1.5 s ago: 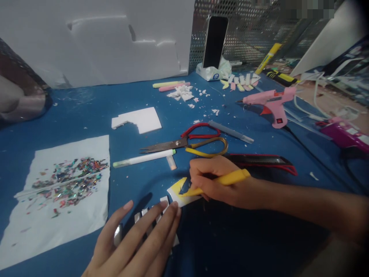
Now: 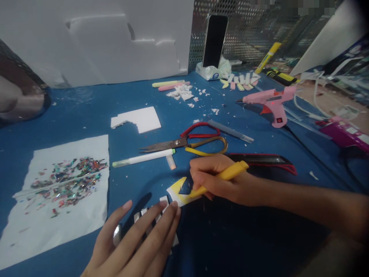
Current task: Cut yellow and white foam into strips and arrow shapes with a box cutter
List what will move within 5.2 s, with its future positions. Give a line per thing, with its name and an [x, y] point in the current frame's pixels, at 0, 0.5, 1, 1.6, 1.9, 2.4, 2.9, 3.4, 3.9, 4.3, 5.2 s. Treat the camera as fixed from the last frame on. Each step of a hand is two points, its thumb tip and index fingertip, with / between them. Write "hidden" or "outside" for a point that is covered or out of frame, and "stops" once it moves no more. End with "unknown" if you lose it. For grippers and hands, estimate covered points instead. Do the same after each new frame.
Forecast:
left hand: [163, 245]/[180, 221] [163, 243]/[179, 219] [163, 242]/[179, 220] [163, 242]/[179, 222] [164, 241]/[179, 220] [165, 240]/[180, 220] [163, 242]/[179, 220] [163, 243]/[179, 221] [163, 245]/[179, 221] [163, 247]/[179, 221] [170, 258]/[179, 219]
right hand: [190, 178]/[206, 192] [190, 177]/[208, 192] [190, 175]/[208, 191] [191, 174]/[206, 191] [190, 175]/[206, 193] [191, 174]/[207, 195] [191, 174]/[207, 194] [192, 171]/[207, 193] [194, 168]/[207, 192] [194, 173]/[211, 194] [197, 186]/[192, 179]

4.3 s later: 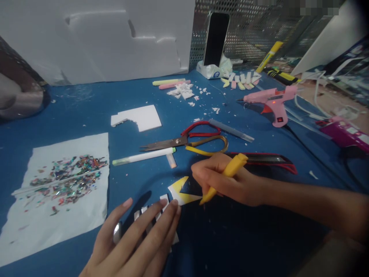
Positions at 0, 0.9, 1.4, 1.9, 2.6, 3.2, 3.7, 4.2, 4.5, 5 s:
left hand: [164, 245]/[179, 219] [170, 256]/[179, 217] [168, 251]/[180, 216] [165, 245]/[180, 217] [165, 246]/[179, 218] [171, 259]/[180, 217] [165, 255]/[179, 218] [165, 255]/[178, 219] [166, 255]/[179, 218] [168, 258]/[179, 219]
right hand: [195, 172]/[212, 192] [198, 185]/[193, 178] [194, 182]/[218, 188] [193, 179]/[218, 188] [193, 187]/[215, 194] [192, 191]/[214, 196] [192, 191]/[210, 197] [191, 190]/[213, 195] [192, 188]/[215, 195] [192, 185]/[213, 193]

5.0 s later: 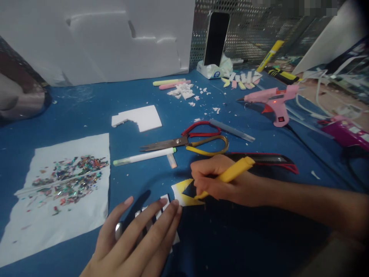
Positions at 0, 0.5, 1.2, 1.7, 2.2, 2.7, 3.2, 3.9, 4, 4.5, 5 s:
yellow marker pen: [225, 178] [227, 177] [224, 179] [225, 180] [224, 179] [221, 179] [221, 185] [221, 192] [218, 190] [215, 191] [213, 191]
left hand: [168, 258]/[180, 219] [168, 255]/[180, 219] [162, 252]/[180, 220] [163, 255]/[180, 220] [161, 250]/[179, 218] [165, 243]/[180, 218] [167, 240]/[180, 220] [164, 242]/[180, 219] [165, 240]/[180, 218] [165, 241]/[180, 221] [164, 238]/[181, 218]
right hand: [192, 186]/[214, 193] [193, 186]/[216, 195] [193, 185]/[210, 195] [192, 192]/[211, 196] [191, 192]/[212, 195] [194, 189]/[191, 181] [197, 185]/[207, 192] [195, 192]/[208, 196] [195, 192]/[208, 195] [193, 198]/[206, 197] [193, 199]/[203, 197]

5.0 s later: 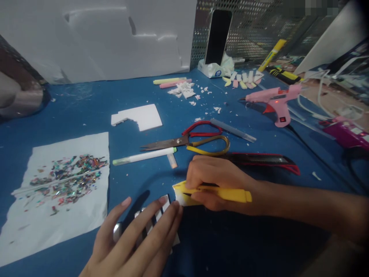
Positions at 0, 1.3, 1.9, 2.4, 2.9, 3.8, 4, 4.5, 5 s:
yellow marker pen: [215, 192] [221, 189] [226, 189] [225, 188] [223, 181] [221, 184] [218, 182] [215, 178] [218, 177]
left hand: [164, 239]/[182, 219] [165, 240]/[181, 221] [166, 240]/[181, 220] [164, 242]/[180, 220] [165, 243]/[181, 221] [163, 252]/[180, 222] [162, 250]/[180, 222] [163, 248]/[180, 221] [167, 253]/[181, 221]
right hand: [194, 201]/[204, 198] [196, 192]/[209, 195] [197, 191]/[211, 195] [198, 188]/[208, 195] [194, 178]/[203, 195] [196, 183]/[204, 197] [195, 185]/[202, 196] [193, 182]/[198, 191] [194, 177]/[200, 189]

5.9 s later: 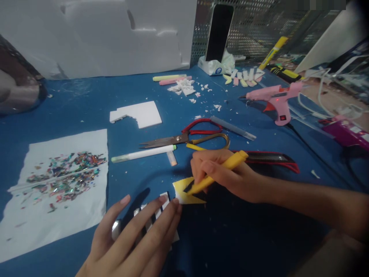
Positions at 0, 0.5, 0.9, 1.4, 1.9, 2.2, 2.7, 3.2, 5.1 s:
yellow marker pen: [219, 172] [214, 169] [214, 169] [215, 170] [218, 178] [219, 179] [217, 177] [217, 179] [230, 180]
yellow and white V-shaped foam piece: [183, 191] [183, 191] [184, 192] [185, 195] [185, 196] [185, 196] [185, 196] [185, 196] [190, 199]
left hand: [174, 270]/[180, 221] [166, 257]/[180, 219] [171, 263]/[180, 220] [164, 254]/[180, 220] [164, 254]/[179, 221] [162, 246]/[179, 221] [164, 250]/[179, 220] [165, 249]/[178, 220] [173, 274]/[180, 223]
right hand: [195, 166]/[199, 185] [197, 165]/[199, 184] [196, 164]/[198, 180] [196, 167]/[198, 181] [195, 177]/[202, 191] [195, 178]/[203, 191] [193, 181]/[203, 192] [193, 183]/[204, 194] [204, 171]/[214, 194]

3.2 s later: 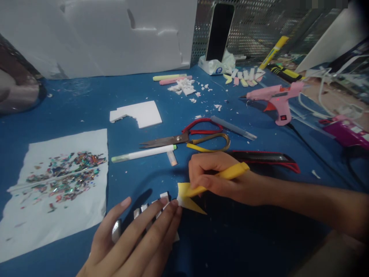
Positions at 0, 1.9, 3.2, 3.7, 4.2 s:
yellow marker pen: [218, 179] [231, 180] [233, 166] [227, 177] [234, 178]
yellow and white V-shaped foam piece: [186, 195] [190, 199] [193, 197] hidden hidden
left hand: [165, 250]/[179, 220] [173, 274]/[180, 224] [181, 274]/[187, 226] unknown
right hand: [193, 184]/[204, 194] [205, 171]/[214, 194] [213, 157]/[210, 175] [206, 178]/[195, 177] [213, 173]/[203, 180]

